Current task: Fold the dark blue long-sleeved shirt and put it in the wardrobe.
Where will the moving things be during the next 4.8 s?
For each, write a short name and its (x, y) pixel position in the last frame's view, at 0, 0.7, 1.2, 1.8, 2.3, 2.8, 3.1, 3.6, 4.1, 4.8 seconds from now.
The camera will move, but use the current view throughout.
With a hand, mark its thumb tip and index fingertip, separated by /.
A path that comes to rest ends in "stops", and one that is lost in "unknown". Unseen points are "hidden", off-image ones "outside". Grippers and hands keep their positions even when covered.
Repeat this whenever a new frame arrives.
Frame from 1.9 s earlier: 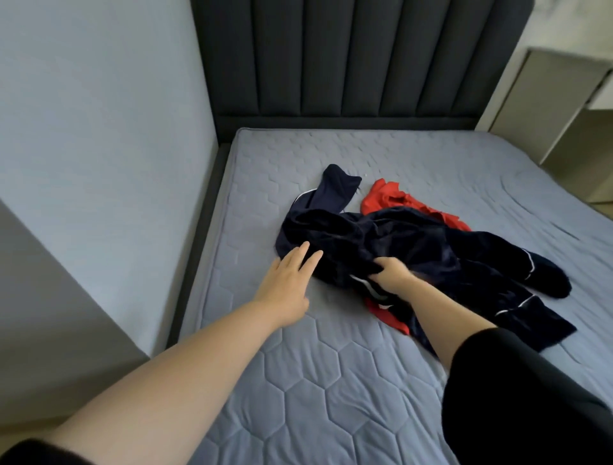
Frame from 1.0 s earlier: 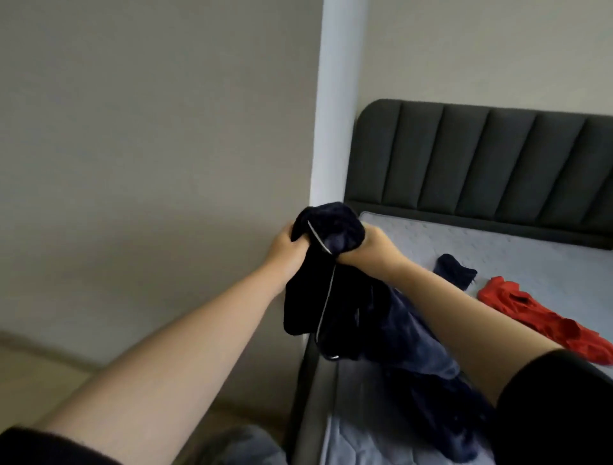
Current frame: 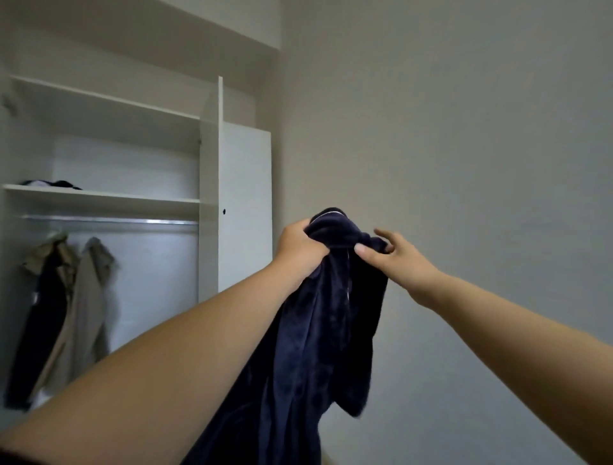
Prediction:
dark blue long-sleeved shirt: (311, 336) (422, 376) (427, 376) (392, 418) (399, 425) (389, 440) (429, 464) outside outside outside
left hand: (321, 246)/(334, 234) (339, 255)/(333, 251) (420, 330)/(410, 322) (387, 280)/(389, 294) (367, 324)/(359, 322) (368, 314)/(373, 325) (402, 321)/(411, 350) (369, 366)/(376, 359) (341, 360)/(343, 375) (327, 372)/(324, 382)
right hand: (350, 252)/(372, 229) (413, 258)/(420, 259) (399, 250)/(387, 261) (421, 326)/(424, 327) (393, 301)/(379, 316) (408, 386)/(394, 365) (433, 315)/(430, 323) (454, 330)/(456, 330) (531, 363)/(560, 378) (528, 373)/(537, 384)

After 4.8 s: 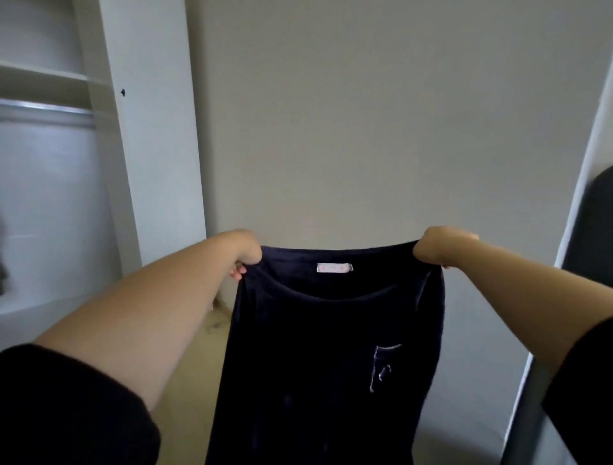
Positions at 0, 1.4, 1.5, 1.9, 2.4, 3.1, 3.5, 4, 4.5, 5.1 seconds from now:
dark blue long-sleeved shirt: (330, 360) (306, 244) (304, 243) (295, 286) (407, 389) hidden hidden hidden hidden hidden
left hand: (250, 261)/(247, 269) (247, 169)/(246, 181) (245, 170)/(253, 174) (255, 167)/(255, 183) (305, 166)/(297, 169) (309, 8)/(299, 46) unknown
right hand: (425, 249)/(429, 257) (349, 163)/(355, 163) (352, 167)/(355, 166) (386, 156)/(392, 159) outside unknown

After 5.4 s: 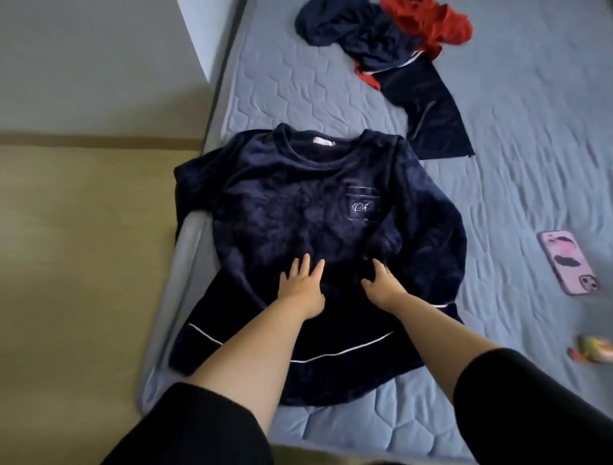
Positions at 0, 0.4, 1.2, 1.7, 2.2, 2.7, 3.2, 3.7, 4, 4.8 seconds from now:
dark blue long-sleeved shirt: (316, 254) (316, 254) (301, 251) (308, 256) (313, 264) (311, 275) (312, 288) (312, 287) (304, 288) (306, 251)
left hand: (317, 292)/(320, 257) (333, 274)/(335, 247) (346, 280)/(351, 255) (346, 278)/(350, 253) (345, 288)/(347, 263) (377, 381)/(397, 350) (330, 332)/(341, 324) (207, 344)/(206, 340) (205, 315)/(197, 310) (195, 215)/(202, 210)
right hand: (362, 282)/(374, 260) (364, 270)/(374, 253) (460, 261)/(469, 249) (415, 301)/(420, 309) (421, 306)/(431, 316) (424, 359)/(421, 356) (384, 329)/(391, 305) (277, 305)/(295, 286) (270, 314)/(289, 289) (238, 233)/(252, 209)

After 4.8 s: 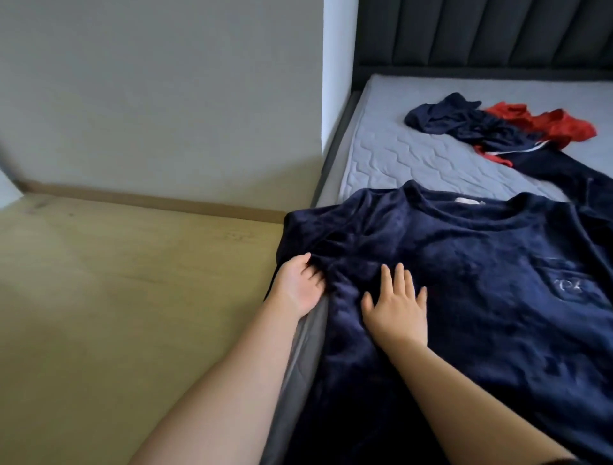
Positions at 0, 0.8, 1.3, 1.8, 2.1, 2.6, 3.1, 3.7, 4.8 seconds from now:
dark blue long-sleeved shirt: (469, 336) (457, 311) (463, 317) (529, 390) (516, 394) (536, 402) (536, 416) (526, 405) (510, 388)
left hand: (313, 256)/(321, 253) (279, 244)/(277, 244) (250, 212)/(251, 216) (404, 350)/(441, 325) (448, 380)/(433, 345) (515, 422)/(521, 433) outside outside (402, 290)/(409, 286)
right hand: (366, 290)/(387, 261) (365, 295)/(384, 267) (363, 289)/(379, 265) outside outside outside outside outside (532, 381)/(553, 337)

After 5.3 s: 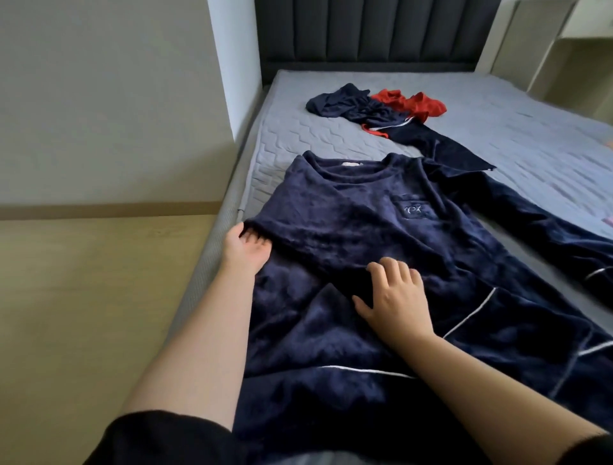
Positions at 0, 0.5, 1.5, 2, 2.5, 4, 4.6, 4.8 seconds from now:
dark blue long-sleeved shirt: (369, 283) (372, 283) (365, 286) (352, 284) (381, 288) (378, 287) (373, 289) (367, 292)
left hand: (249, 223)/(259, 219) (277, 241)/(270, 238) (392, 261)/(369, 239) (465, 305)/(461, 270) (324, 220)/(346, 224) (333, 265)/(314, 269) (332, 256)/(307, 252) (345, 244)/(330, 239)
right hand: (357, 305)/(374, 276) (388, 306)/(376, 299) (476, 266)/(461, 269) outside (430, 259)/(421, 257) (369, 289)/(363, 298) (383, 264)/(376, 288) (416, 236)/(405, 257)

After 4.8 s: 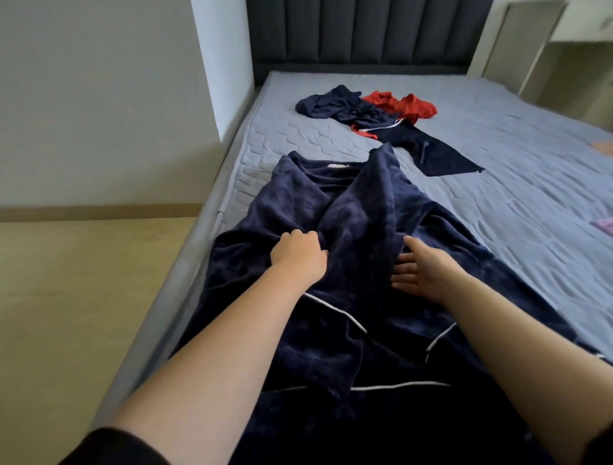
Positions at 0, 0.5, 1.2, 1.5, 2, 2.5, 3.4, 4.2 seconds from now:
dark blue long-sleeved shirt: (350, 297) (352, 275) (350, 280) (349, 291) (355, 291) (359, 293) (359, 293) (346, 257)
left hand: (325, 248)/(311, 243) (332, 214)/(326, 224) (327, 228)/(322, 212) (295, 250)/(285, 231) (280, 260)/(263, 268) (290, 283)/(297, 247) (350, 308)/(348, 272) (296, 185)/(268, 174)
right hand: (399, 239)/(388, 261) (422, 201)/(421, 204) (370, 215)/(379, 205) (374, 264)/(395, 242) (340, 301)/(354, 267) (346, 281)/(354, 258) (414, 290)/(430, 259) (374, 181)/(399, 168)

